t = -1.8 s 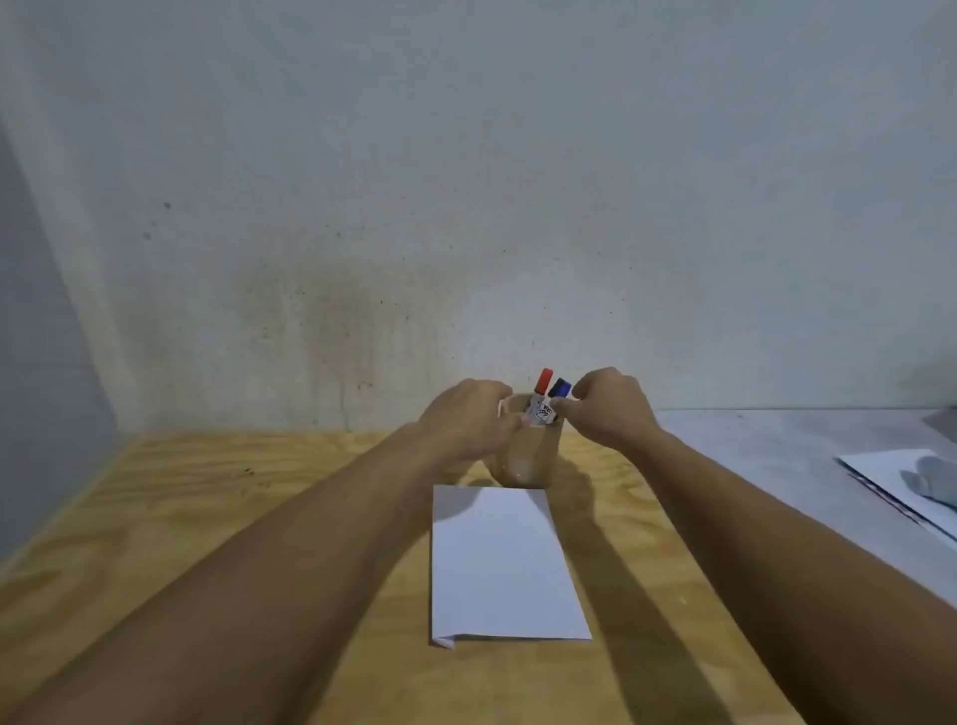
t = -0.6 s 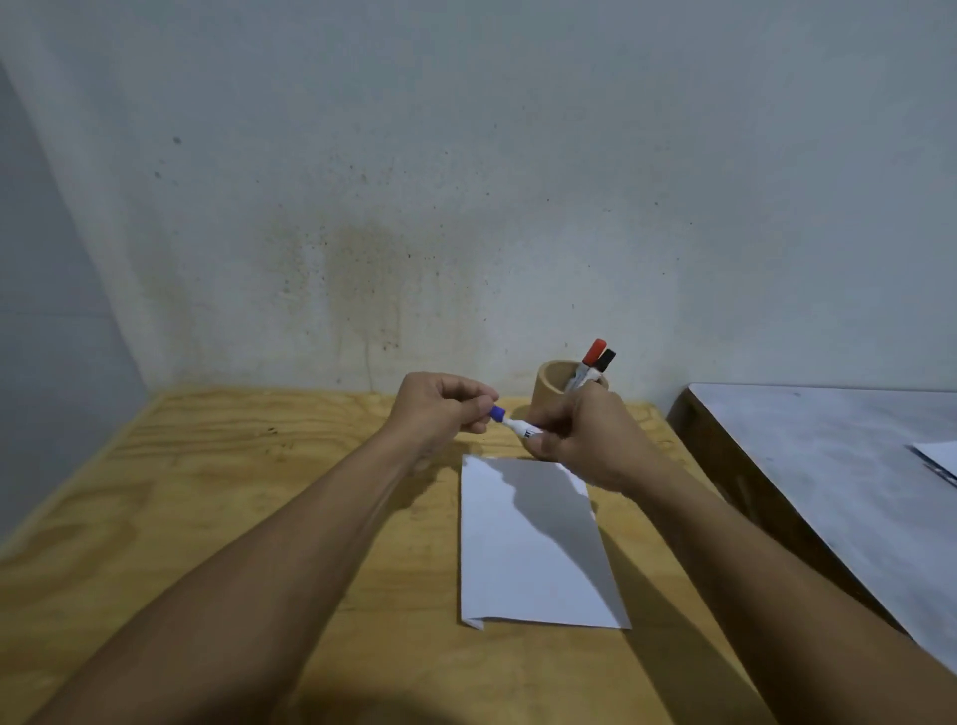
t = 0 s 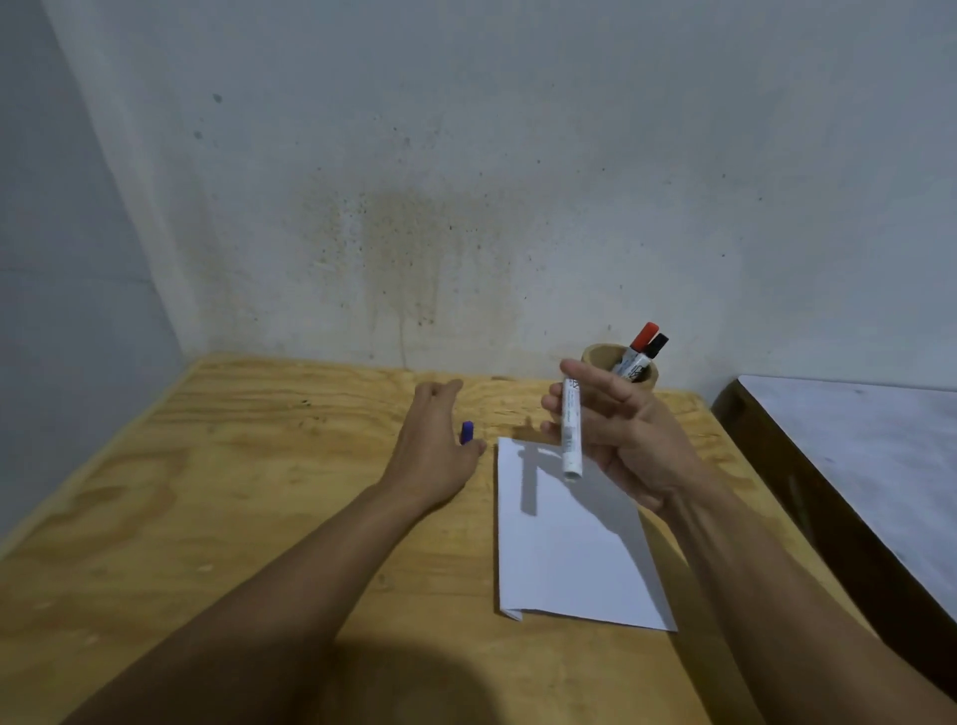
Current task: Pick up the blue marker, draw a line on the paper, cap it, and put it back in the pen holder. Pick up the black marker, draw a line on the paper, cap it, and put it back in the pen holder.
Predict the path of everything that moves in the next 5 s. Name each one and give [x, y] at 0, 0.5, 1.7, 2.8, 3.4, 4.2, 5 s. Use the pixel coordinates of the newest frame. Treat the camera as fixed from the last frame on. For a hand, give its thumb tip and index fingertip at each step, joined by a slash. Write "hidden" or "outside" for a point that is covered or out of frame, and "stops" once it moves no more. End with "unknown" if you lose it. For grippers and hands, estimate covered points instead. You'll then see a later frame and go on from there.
blue marker: [571, 428] [574, 400] [560, 422] [562, 420] [649, 348] [653, 363] [651, 368]
black marker: [644, 357] [644, 357] [644, 357] [644, 357] [644, 357] [644, 357] [715, 288]
blue marker cap: [467, 432] [467, 432] [467, 432] [478, 423] [571, 366] hidden [663, 355]
black marker cap: [655, 344] [655, 344] [655, 344] [655, 344] hidden hidden [671, 218]
left hand: [482, 438]/[466, 386] [519, 502]/[506, 465] [523, 507]/[503, 462] [470, 429]/[475, 418] [535, 396]/[525, 361] [593, 409]/[602, 359] [590, 349]/[582, 314]
right hand: [566, 424]/[554, 372] [524, 415]/[524, 422] [514, 447]/[520, 444] [522, 416]/[526, 415] [610, 349]/[614, 344] [639, 351]/[666, 333] [680, 243]/[673, 227]

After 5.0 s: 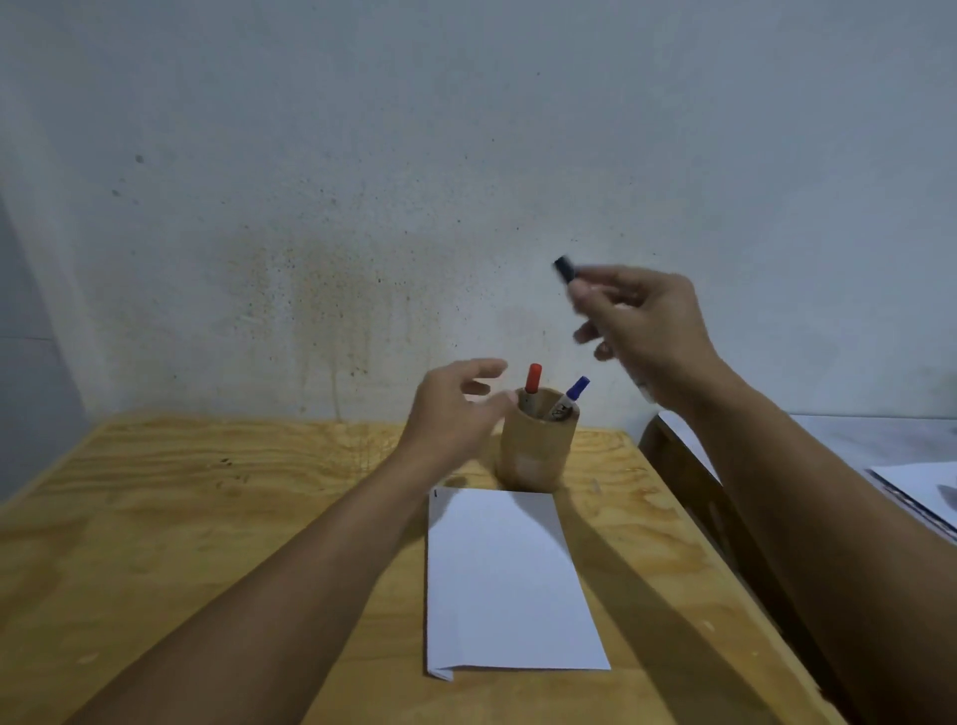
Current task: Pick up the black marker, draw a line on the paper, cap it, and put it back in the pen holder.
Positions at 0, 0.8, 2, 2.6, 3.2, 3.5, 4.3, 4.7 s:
black marker: [606, 329] [516, 479] [498, 463] [497, 466] [518, 446] [522, 421] [585, 424] [642, 374]
black marker cap: [565, 269] hidden [371, 476] [371, 476] [373, 483] [422, 451] [501, 455] [566, 419]
left hand: [509, 390]/[502, 358] [382, 471]/[386, 464] [451, 537]/[441, 507] [450, 539]/[440, 509] [378, 488]/[392, 474] [415, 457]/[418, 442] [494, 461]/[493, 455] [544, 440]/[537, 427]
right hand: [576, 291]/[572, 277] [506, 450]/[473, 435] [455, 488]/[461, 487] [455, 493]/[458, 492] [468, 456]/[473, 449] [484, 423]/[490, 430] [546, 425]/[539, 436] [593, 377]/[578, 391]

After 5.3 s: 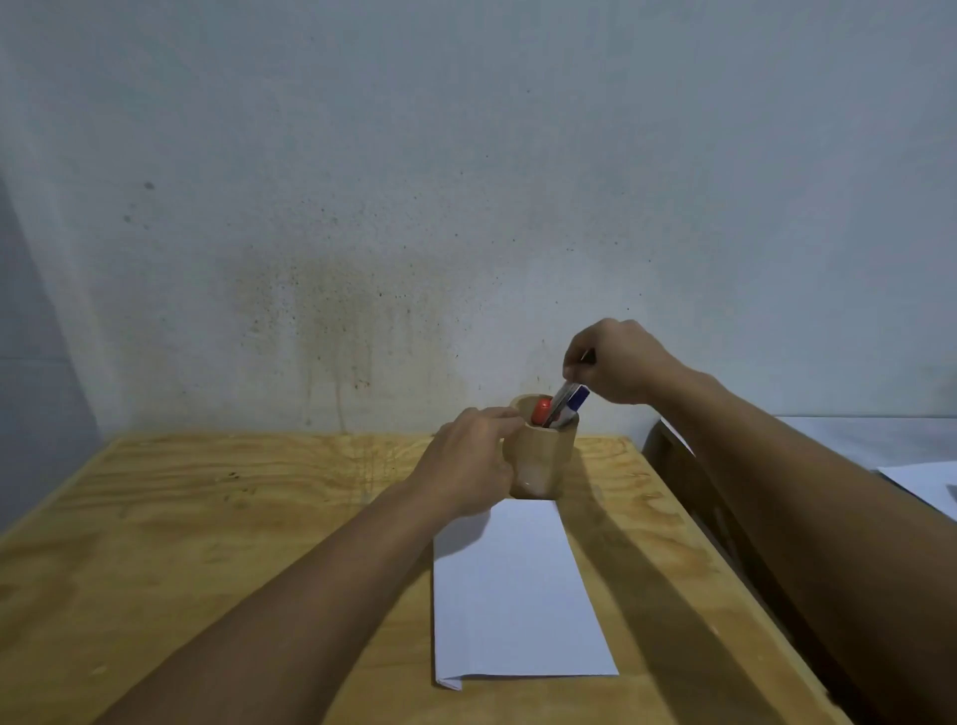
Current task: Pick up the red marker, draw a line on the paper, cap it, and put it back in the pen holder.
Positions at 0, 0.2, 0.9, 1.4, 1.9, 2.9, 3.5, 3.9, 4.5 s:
red permanent marker: [540, 413] [540, 413] [552, 356] [521, 391] [522, 478] [510, 477] [504, 478] [504, 480] [511, 469]
black marker cap: [586, 359] [569, 387] stops
red marker cap: [541, 410] [541, 410] [575, 316] [497, 377] [370, 472] [367, 494] stops
left hand: [507, 457]/[524, 411] [498, 461]/[523, 413] [499, 460]/[524, 411] [509, 384]/[514, 360] [382, 483]/[380, 469] [464, 550]/[449, 517] [463, 551]/[449, 516] [464, 552]/[449, 517] [379, 499]/[384, 484]
right hand: [570, 368]/[569, 372] [561, 403]/[541, 400] [563, 330]/[562, 331] [525, 384]/[533, 393] [511, 436]/[480, 444] [470, 496]/[471, 499] [464, 498]/[467, 499] [464, 502]/[468, 504] [472, 470]/[476, 462]

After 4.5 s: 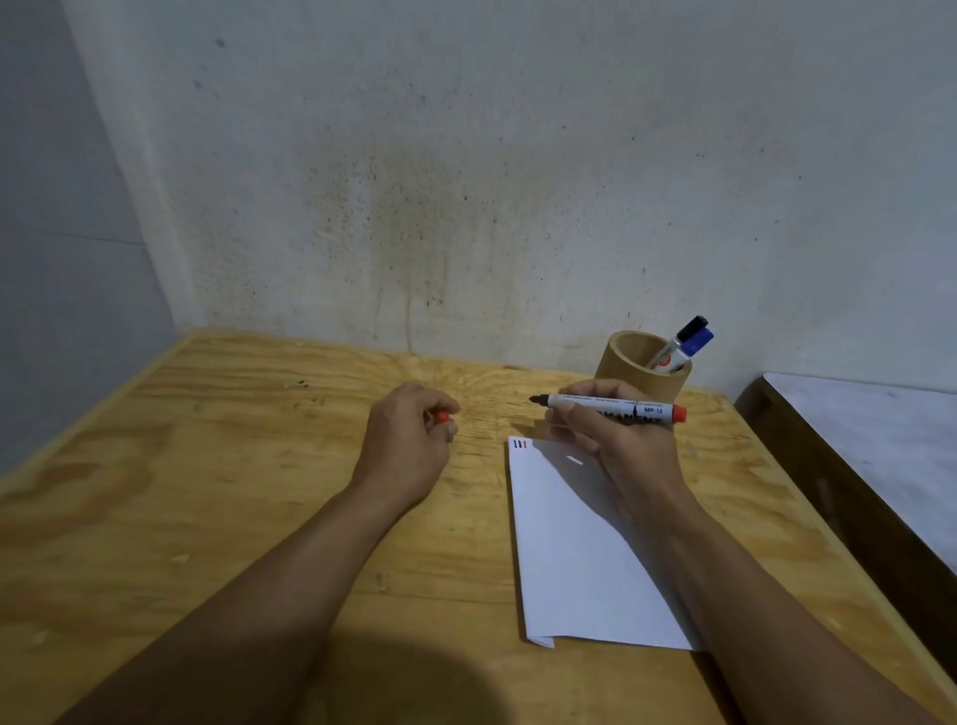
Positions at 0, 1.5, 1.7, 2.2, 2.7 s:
red permanent marker: [612, 408] [766, 275] [728, 259] [666, 329] [645, 343]
red marker cap: [441, 416] [702, 354] hidden hidden hidden
left hand: [453, 424]/[458, 409] [555, 374]/[552, 366] [586, 388]/[589, 351] [585, 408]/[623, 354] [577, 405]/[630, 354]
right hand: [561, 405]/[566, 397] [696, 316]/[688, 329] [723, 313]/[744, 316] [701, 293]/[668, 291] [647, 306]/[654, 311]

